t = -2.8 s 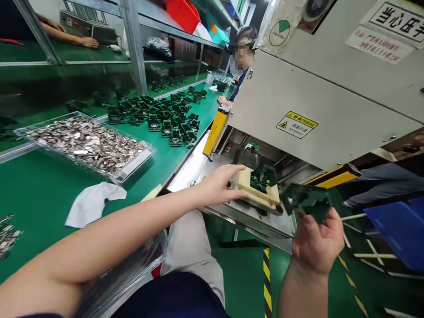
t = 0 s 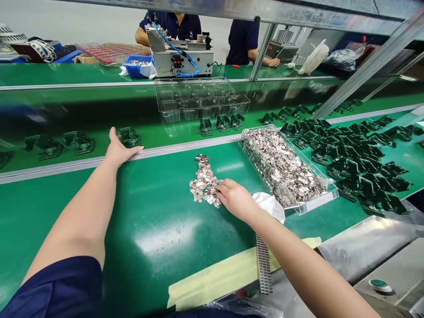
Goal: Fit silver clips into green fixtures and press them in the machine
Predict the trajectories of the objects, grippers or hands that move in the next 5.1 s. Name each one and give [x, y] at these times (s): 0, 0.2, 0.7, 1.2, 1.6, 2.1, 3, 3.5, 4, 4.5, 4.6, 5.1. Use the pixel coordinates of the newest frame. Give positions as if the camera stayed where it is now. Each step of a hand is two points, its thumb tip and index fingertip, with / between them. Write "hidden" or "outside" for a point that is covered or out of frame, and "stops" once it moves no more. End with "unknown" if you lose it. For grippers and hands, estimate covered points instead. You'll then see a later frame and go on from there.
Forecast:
green plastic fixture: [129, 137] [129, 136] [218, 198] [281, 265] [277, 264] [275, 265] [287, 293] [312, 281] [305, 264] [306, 262] [307, 263] [315, 273]
ribbed silver metal strip: [264, 264] [264, 264] [264, 264] [264, 264] [264, 264] [264, 264] [264, 264] [264, 264] [255, 279] stops
small silver clip: hidden [220, 185] [262, 238] [278, 265] hidden hidden hidden hidden hidden hidden hidden hidden
left hand: [144, 148]/[113, 129] [145, 146]/[122, 131] [222, 208]/[206, 187] [286, 282]/[269, 241] [273, 269]/[267, 242] [270, 262]/[264, 245] [277, 285]/[274, 263] [309, 281]/[288, 252] [299, 264]/[292, 240] [306, 263]/[293, 239] [305, 263]/[293, 239] [302, 270]/[303, 248]
right hand: [219, 193]/[215, 193] [223, 188]/[217, 190] [270, 239]/[265, 242] [280, 264]/[276, 267] [275, 263]/[272, 267] [272, 262]/[273, 268] [283, 286]/[286, 291] [304, 296]/[288, 291] [263, 291]/[252, 297] [267, 288]/[266, 299] [290, 289]/[286, 293] [309, 271]/[304, 275]

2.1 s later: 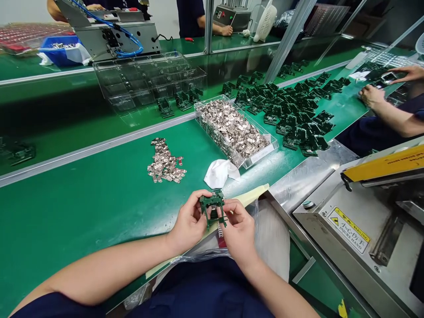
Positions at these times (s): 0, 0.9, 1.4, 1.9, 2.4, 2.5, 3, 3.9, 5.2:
green plastic fixture: hidden hidden hidden hidden hidden outside outside outside [306, 235]
green plastic fixture: [213, 208] [220, 224] [238, 209] [244, 201] [241, 199] [240, 199] [244, 204] hidden outside
ribbed silver metal strip: [223, 219] [223, 219] [223, 219] [217, 229] [220, 210] stops
left hand: [216, 209]/[212, 198] [222, 223]/[219, 208] [242, 211]/[231, 197] [244, 205]/[240, 189] [244, 201]/[238, 187] [243, 200]/[238, 187] [241, 207]/[242, 191] outside [309, 249]/[324, 231]
right hand: [219, 208]/[220, 213] [225, 222]/[231, 226] [246, 226]/[239, 227] [219, 234]/[214, 241] [229, 232]/[229, 240] [241, 226]/[240, 230] [246, 206]/[245, 210] unknown

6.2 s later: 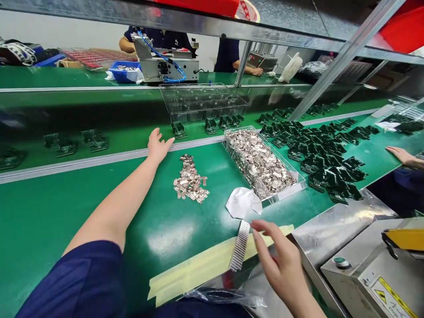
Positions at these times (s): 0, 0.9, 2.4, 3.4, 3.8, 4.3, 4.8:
green plastic fixture: [95, 140] [97, 151] [179, 214] [238, 261] [235, 263] [242, 278] [268, 234]
left hand: [165, 143]/[153, 132] [99, 154]/[91, 147] [191, 223]/[174, 205] [234, 270]/[231, 241] [230, 260]/[229, 242] [232, 269]/[233, 251] [259, 232]/[256, 218]
right hand: [255, 233]/[250, 225] [194, 270]/[183, 265] [205, 297]/[194, 285] [238, 259]/[236, 262] [238, 259]/[237, 261] [237, 273]/[244, 277] [259, 274]/[247, 275]

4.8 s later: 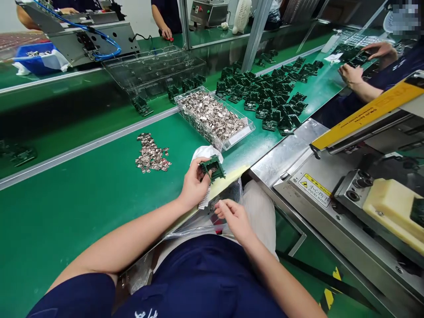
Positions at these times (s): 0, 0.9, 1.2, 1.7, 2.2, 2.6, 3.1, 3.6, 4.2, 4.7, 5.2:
green plastic fixture: hidden hidden hidden outside outside outside outside [344, 190] [277, 199] [264, 177] [127, 111]
green plastic fixture: [213, 168] [224, 172] [212, 181] [212, 182] [215, 185] [239, 193] outside outside outside hidden hidden
left hand: [213, 172]/[209, 162] [225, 176]/[222, 165] [213, 182]/[209, 173] [208, 188]/[208, 175] [210, 190]/[209, 178] [237, 195]/[236, 181] [407, 252]/outside [385, 210]/[381, 176] [285, 207]/[296, 190] [260, 184]/[275, 164] [131, 110]/[116, 104]
right hand: [218, 201]/[214, 207] [210, 209]/[213, 219] [229, 199]/[224, 199] [213, 186]/[213, 188] [215, 185]/[220, 190] [240, 192]/[249, 188] outside outside unknown

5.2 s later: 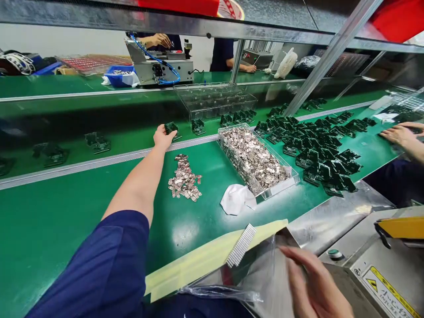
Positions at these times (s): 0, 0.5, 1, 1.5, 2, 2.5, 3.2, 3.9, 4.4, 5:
green plastic fixture: [172, 130] [183, 128] stops
green plastic fixture: [97, 142] [97, 142] [97, 142] [99, 141] [170, 194] [224, 240] [223, 245] [247, 271] [265, 238] [258, 235]
small silver clip: hidden hidden [202, 200] [206, 203] [214, 229] [235, 245] hidden hidden hidden hidden
left hand: [176, 132]/[166, 123] [112, 156]/[99, 148] [116, 155]/[80, 137] [112, 150]/[95, 138] [182, 207]/[170, 189] [224, 252]/[222, 220] [219, 247]/[220, 227] [245, 265]/[237, 240] [271, 243]/[254, 222] [263, 243]/[248, 222]
right hand: [291, 267]/[288, 253] [206, 200]/[201, 194] [206, 202]/[201, 200] [209, 205]/[206, 207] [220, 231]/[214, 229] [233, 243]/[241, 234] [230, 246]/[237, 237] [255, 266]/[259, 262] [233, 261]/[229, 273] [238, 272]/[241, 286]

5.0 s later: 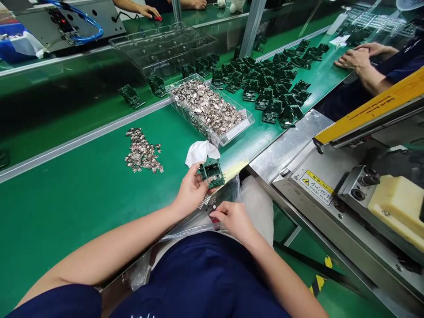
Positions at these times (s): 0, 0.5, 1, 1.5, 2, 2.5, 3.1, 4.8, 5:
green plastic fixture: hidden outside outside outside outside outside [287, 188] [104, 101] [110, 103]
green plastic fixture: [211, 173] [204, 174] [208, 179] [213, 183] [235, 190] outside outside hidden hidden
left hand: [219, 179]/[210, 168] [206, 178]/[201, 169] [207, 183]/[205, 170] [208, 189]/[209, 173] [233, 193]/[233, 176] outside [311, 199]/[315, 176] [112, 103]/[93, 95] [117, 108]/[93, 98]
right hand: [211, 210]/[216, 218] [218, 185]/[216, 188] [218, 185]/[212, 184] [216, 184]/[219, 190] [240, 209]/[251, 180] unknown

